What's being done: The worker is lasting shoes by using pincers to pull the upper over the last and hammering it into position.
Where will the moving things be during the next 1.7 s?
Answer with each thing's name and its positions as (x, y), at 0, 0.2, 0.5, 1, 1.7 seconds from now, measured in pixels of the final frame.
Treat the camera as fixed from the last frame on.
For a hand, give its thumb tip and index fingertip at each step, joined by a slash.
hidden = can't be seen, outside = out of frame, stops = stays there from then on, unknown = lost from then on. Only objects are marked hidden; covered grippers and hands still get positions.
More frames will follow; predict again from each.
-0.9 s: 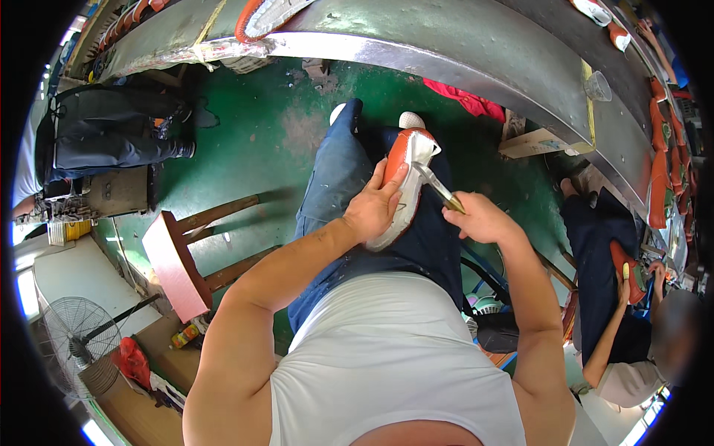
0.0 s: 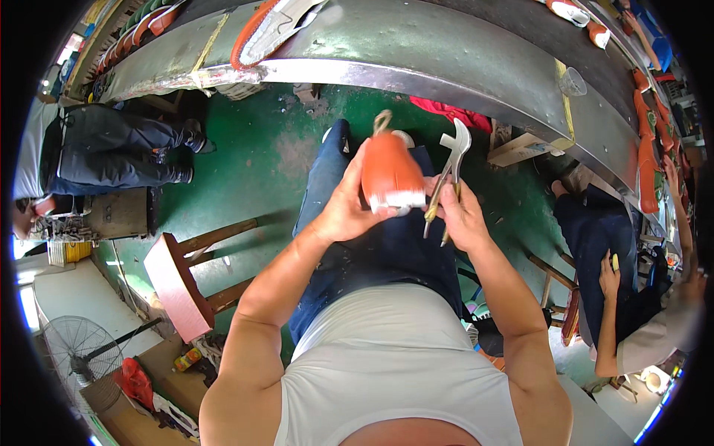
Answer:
orange shoe on a green last: (392, 173) (391, 211) (391, 232) (396, 240) (406, 81)
metal lasting pincers: (451, 173) (433, 185) (431, 212) (438, 214) (482, 79)
left hand: (391, 210)/(370, 147) (379, 231)/(375, 168) (376, 192)/(406, 200) (399, 210)/(405, 223) (415, 127)/(382, 70)
right hand: (441, 188)/(427, 185) (417, 222)/(417, 195) (402, 257)/(416, 220) (428, 223)/(413, 211) (484, 95)/(498, 85)

